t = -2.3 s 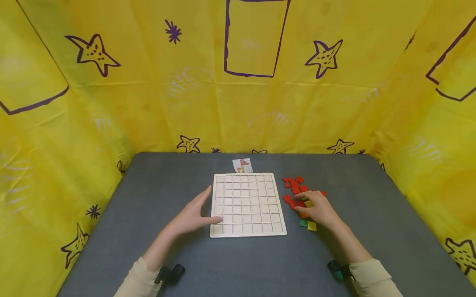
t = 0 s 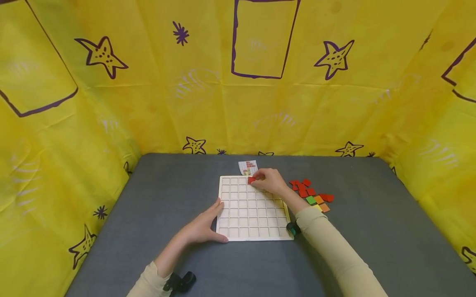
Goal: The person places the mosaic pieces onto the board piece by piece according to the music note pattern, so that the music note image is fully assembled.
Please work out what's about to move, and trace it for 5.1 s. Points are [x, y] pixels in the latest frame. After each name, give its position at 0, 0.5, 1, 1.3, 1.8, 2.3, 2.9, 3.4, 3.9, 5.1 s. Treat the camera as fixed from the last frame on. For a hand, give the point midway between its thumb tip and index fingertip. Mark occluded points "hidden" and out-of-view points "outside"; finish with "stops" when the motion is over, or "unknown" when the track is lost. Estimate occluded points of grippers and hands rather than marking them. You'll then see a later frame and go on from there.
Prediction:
red triangle tile: [295, 189] [295, 189] [295, 189] [295, 189] [295, 189] [295, 189] [295, 189] [295, 187] [289, 184] [258, 179]
right hand: [249, 182] [248, 182] [256, 177] [272, 177] [290, 196] [292, 198] [293, 189] [293, 190] [285, 186] [255, 182]

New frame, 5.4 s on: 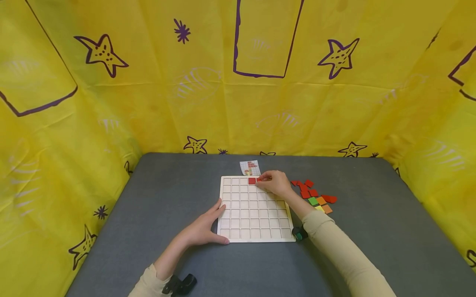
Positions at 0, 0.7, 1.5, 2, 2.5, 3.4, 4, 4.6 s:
red square tile: [296, 202] [296, 202] [296, 202] [295, 201] [290, 196] [257, 188] [253, 188] [253, 188]
right hand: [256, 183] [277, 185] [294, 202] [294, 204] [288, 199] [254, 190] [250, 190] [259, 187]

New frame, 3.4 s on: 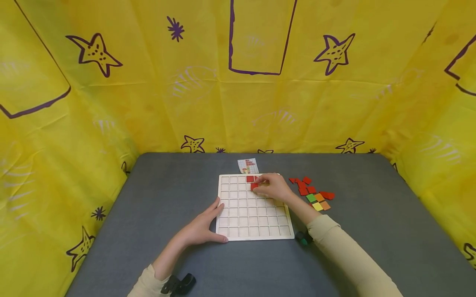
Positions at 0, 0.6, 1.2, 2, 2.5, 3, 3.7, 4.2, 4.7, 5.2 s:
red square tile: [303, 191] [303, 191] [303, 191] [303, 191] [303, 191] [302, 191] [294, 187] [269, 184] [259, 185] [259, 186]
right hand: [251, 188] [248, 188] [256, 185] [297, 191] [302, 192] [300, 193] [292, 189] [267, 187] [256, 187] [257, 187]

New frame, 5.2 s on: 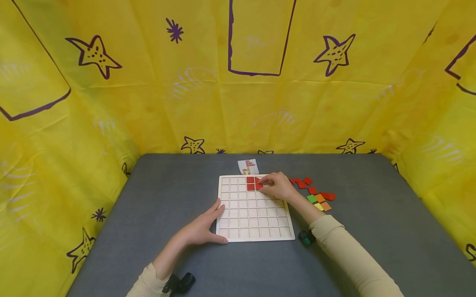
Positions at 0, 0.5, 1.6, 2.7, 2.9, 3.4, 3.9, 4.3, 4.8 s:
red triangle tile: [292, 181] hidden [292, 180] [287, 180] [280, 182] [268, 186] stops
right hand: [257, 188] [263, 184] [291, 181] [284, 182] [275, 185] [263, 188] stops

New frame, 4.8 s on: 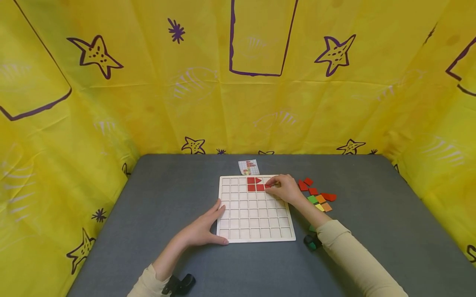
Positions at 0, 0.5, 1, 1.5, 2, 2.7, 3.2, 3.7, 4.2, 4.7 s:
red square tile: [303, 187] [303, 187] [303, 187] [303, 187] [303, 187] [303, 187] [301, 187] [283, 186] [258, 192] [253, 195]
right hand: [264, 189] [263, 189] [275, 183] [298, 185] [304, 188] [304, 188] [304, 189] [283, 189] [259, 195] [253, 197]

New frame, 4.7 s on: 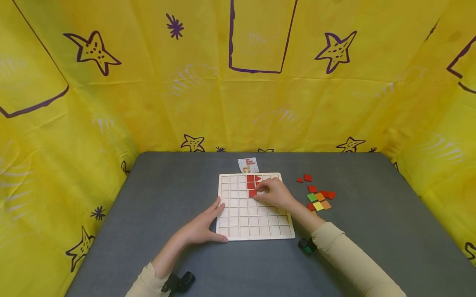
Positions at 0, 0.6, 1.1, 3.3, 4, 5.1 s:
red square tile: [312, 189] [312, 189] [312, 189] [306, 184] [272, 189] [261, 193]
right hand: [252, 196] [252, 196] [268, 188] [305, 187] [270, 191] [262, 192]

